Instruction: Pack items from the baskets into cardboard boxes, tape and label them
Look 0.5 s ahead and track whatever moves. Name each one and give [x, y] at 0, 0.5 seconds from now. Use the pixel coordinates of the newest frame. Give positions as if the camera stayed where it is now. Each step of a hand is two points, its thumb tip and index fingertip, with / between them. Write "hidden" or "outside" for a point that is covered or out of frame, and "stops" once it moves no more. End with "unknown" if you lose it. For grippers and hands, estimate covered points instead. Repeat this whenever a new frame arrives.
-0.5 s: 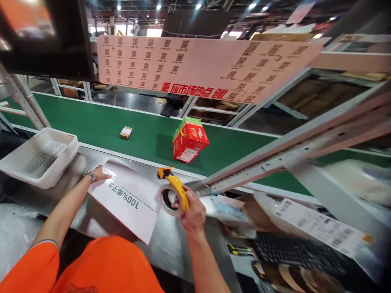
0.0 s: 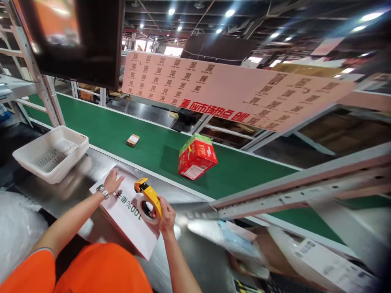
yellow tape dispenser: [149, 201] [141, 203]
left hand: [125, 177]/[120, 172] [133, 185]/[127, 193]
right hand: [161, 198]/[154, 197] [150, 201]/[148, 200]

